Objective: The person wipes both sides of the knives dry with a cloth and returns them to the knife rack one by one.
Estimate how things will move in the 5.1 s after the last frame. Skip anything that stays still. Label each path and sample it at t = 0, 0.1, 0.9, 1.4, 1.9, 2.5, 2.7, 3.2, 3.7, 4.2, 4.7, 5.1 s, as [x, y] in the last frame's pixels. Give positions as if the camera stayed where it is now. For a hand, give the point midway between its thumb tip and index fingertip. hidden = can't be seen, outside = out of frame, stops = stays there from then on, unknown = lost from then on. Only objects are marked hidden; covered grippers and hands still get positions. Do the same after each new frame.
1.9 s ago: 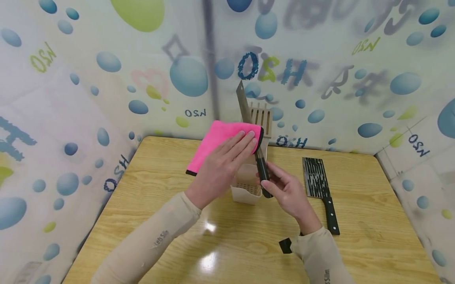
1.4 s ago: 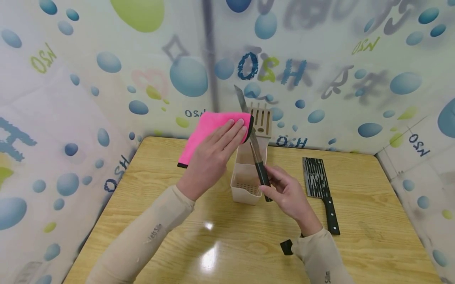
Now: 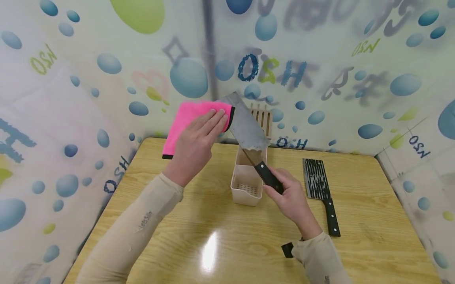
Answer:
pink cloth with black trim: [195, 125] [199, 130] [204, 141] [196, 131] [194, 131] [190, 128] [190, 129] [200, 135] [209, 141] [214, 145] [219, 147] [220, 146]
silver cleaver with black handle: [251, 139] [252, 139] [248, 143] [248, 146] stops
left hand: [214, 124] [219, 129] [226, 139] [219, 127] [216, 126] [211, 121] [213, 122] [220, 132] [229, 141] [235, 147] [241, 153] [241, 153]

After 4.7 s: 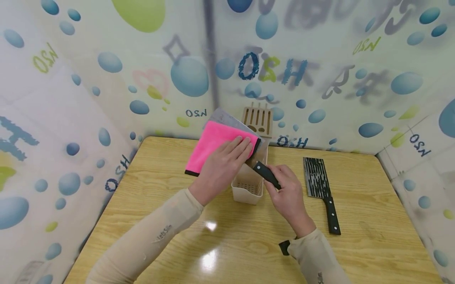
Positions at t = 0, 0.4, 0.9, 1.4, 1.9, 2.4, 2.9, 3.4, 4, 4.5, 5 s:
pink cloth with black trim: [220, 146] [221, 145] [223, 144] [216, 141] [206, 137] [197, 135] [189, 130] [191, 134] [199, 141] [212, 148] [223, 154]
silver cleaver with black handle: [246, 147] [247, 147] [246, 148] [246, 149] [246, 149] [246, 148] [246, 147] [247, 145] [249, 142] stops
left hand: [241, 152] [242, 151] [245, 153] [236, 145] [224, 137] [212, 129] [204, 123] [207, 127] [216, 136] [230, 144] [240, 153]

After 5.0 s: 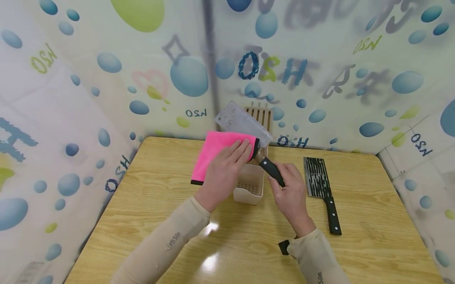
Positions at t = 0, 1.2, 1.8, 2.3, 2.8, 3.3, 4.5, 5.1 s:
pink cloth with black trim: [223, 154] [230, 160] [219, 154] [210, 146] [202, 139] [197, 138] [222, 157] [233, 165]
left hand: [240, 153] [251, 164] [234, 153] [226, 142] [216, 134] [212, 131] [238, 156] [255, 170]

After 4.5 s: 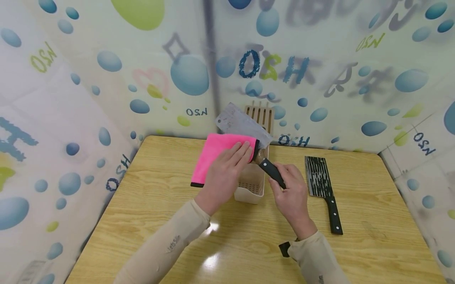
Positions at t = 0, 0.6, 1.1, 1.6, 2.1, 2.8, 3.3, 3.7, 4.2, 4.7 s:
pink cloth with black trim: [223, 156] [234, 164] [229, 158] [217, 152] [207, 144] [208, 144] [199, 139] [193, 137] [199, 141] [211, 143]
left hand: [239, 156] [256, 169] [248, 160] [238, 148] [228, 137] [230, 140] [220, 131] [213, 128] [218, 133] [230, 138]

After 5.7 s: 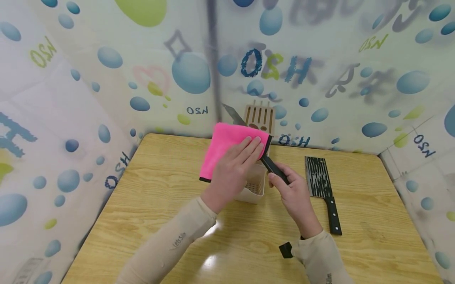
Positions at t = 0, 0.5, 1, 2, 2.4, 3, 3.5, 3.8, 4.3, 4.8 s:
pink cloth with black trim: [232, 148] [240, 157] [234, 151] [239, 155] [233, 148] [241, 147] [247, 150] [239, 144] [228, 135] [231, 140]
left hand: [249, 151] [261, 163] [254, 156] [262, 166] [255, 153] [259, 155] [265, 161] [255, 150] [240, 137] [244, 142]
right hand: [266, 169] [268, 167] [265, 170] [268, 167] [268, 167] [273, 165] [275, 167] [273, 171] stops

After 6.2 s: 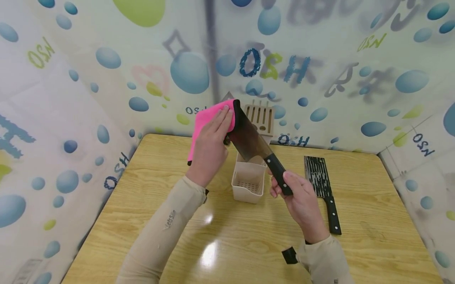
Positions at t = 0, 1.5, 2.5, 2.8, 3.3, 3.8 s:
pink cloth with black trim: [211, 128] [222, 140] [197, 147] [186, 154] [181, 163] [180, 167]
silver cleaver with black handle: [251, 139] [256, 136] [263, 133] [268, 133] [273, 132] [275, 132]
left hand: [221, 123] [234, 136] [210, 144] [200, 149] [195, 157] [196, 162]
right hand: [274, 173] [275, 171] [286, 168] [291, 166] [298, 162] [301, 160]

